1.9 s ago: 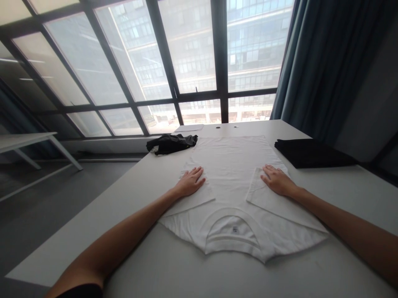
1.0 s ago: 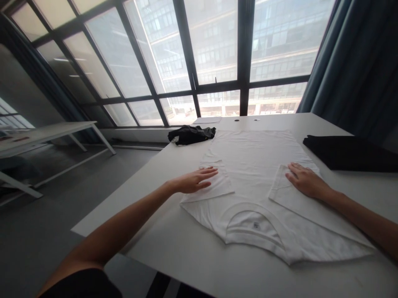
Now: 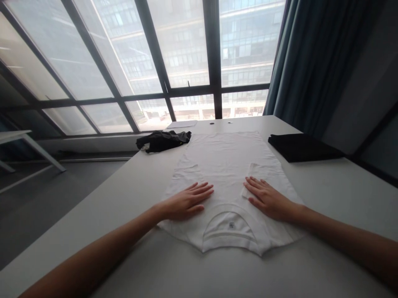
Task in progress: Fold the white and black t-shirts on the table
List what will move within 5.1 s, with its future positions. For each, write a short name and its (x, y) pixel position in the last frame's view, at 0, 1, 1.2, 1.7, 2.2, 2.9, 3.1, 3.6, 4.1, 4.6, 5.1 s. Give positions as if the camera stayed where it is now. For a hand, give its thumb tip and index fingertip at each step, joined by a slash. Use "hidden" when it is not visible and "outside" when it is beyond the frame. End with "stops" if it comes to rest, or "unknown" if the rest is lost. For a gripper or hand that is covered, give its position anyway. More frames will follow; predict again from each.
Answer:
white t-shirt: (228, 180) (228, 180) (228, 180) (228, 180) (228, 180) (228, 180) (228, 180) (229, 180) (230, 180) (230, 167) (231, 167)

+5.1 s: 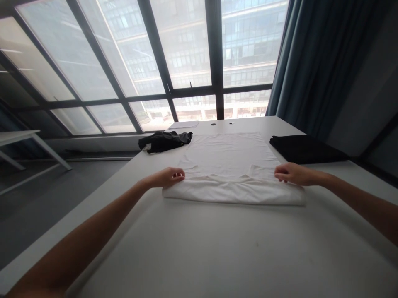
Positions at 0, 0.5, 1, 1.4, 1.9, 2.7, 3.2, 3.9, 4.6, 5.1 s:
white t-shirt: (231, 169) (230, 168) (230, 158) (229, 158) (229, 156) (229, 154) (228, 154) (228, 155) (229, 157) (231, 180)
left hand: (186, 178)/(184, 179) (174, 182)/(172, 184) (182, 154)/(180, 154) (186, 152)/(184, 151) (191, 153)/(186, 152) (193, 150)/(188, 149) unknown
right hand: (273, 177)/(279, 181) (288, 186)/(292, 189) (274, 149)/(275, 151) (269, 149)/(272, 150) (264, 152)/(267, 150) (267, 149)/(267, 149) (234, 157)/(234, 151) (262, 157)/(260, 154) (284, 176)/(283, 181) (302, 193)/(297, 193)

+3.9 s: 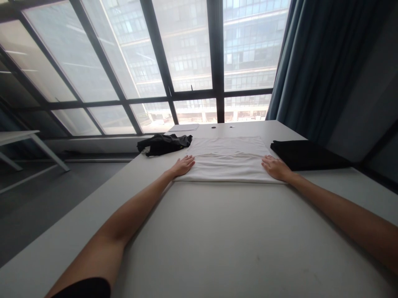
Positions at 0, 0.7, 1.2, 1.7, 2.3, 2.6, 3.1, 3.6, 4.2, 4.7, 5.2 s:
white t-shirt: (228, 160) (229, 163) (231, 189) (233, 186) (227, 187) (227, 186) (229, 188) (228, 185) (235, 187) (231, 189) (230, 187)
left hand: (194, 162)/(195, 158) (177, 185)/(180, 185) (163, 211)/(169, 210) (176, 185)/(173, 189) (175, 186)/(172, 187) (192, 182)/(197, 175) (207, 194)/(210, 180) (219, 212)/(227, 193) (201, 229)/(208, 204) (155, 249)/(170, 228) (152, 241)/(168, 232)
right hand: (263, 163)/(261, 159) (286, 184)/(285, 189) (305, 203)/(301, 203) (281, 173)/(282, 176) (279, 173)/(280, 174) (259, 173)/(256, 171) (254, 180)/(249, 170) (245, 200)/(239, 183) (280, 192)/(274, 180) (300, 216)/(286, 202) (318, 215)/(303, 211)

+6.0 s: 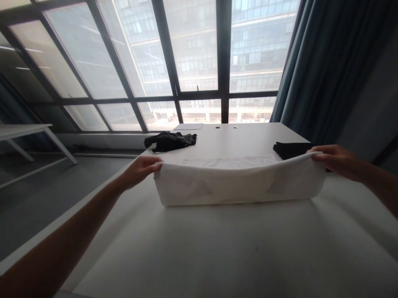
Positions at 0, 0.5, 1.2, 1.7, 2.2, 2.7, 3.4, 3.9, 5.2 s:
white t-shirt: (238, 180) (233, 172) stops
left hand: (162, 166)/(163, 170) (192, 162)/(184, 163) (191, 158)/(187, 158) (233, 178)/(234, 169) (221, 168)/(218, 161) (226, 165)/(224, 158) (199, 161)/(193, 156) (229, 184)/(229, 173) (230, 185)/(232, 175)
right hand: (312, 156)/(309, 161) (269, 157)/(274, 159) (269, 152)/(271, 153) (231, 174)/(229, 166) (249, 164)/(250, 158) (239, 165)/(239, 158) (267, 158)/(266, 154) (234, 178)/(233, 169) (236, 174)/(235, 167)

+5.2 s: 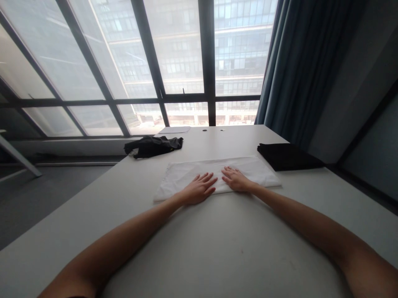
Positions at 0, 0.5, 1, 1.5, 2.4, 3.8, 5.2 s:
right hand: (222, 177)/(221, 170) (249, 161)/(250, 157) (231, 171)/(230, 164) (249, 162)/(249, 158) (222, 175)/(219, 167) (232, 170)/(229, 165) (248, 161)/(249, 157)

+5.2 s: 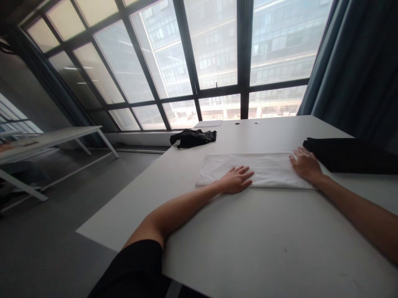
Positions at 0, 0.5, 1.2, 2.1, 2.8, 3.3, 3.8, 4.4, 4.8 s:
right hand: (290, 156)/(291, 151) (271, 162)/(269, 154) (281, 160)/(281, 156) (280, 160)/(279, 157) (278, 169)/(277, 164) (279, 169)/(277, 164) (275, 170)/(270, 162) (286, 162)/(287, 159) (267, 177)/(261, 168)

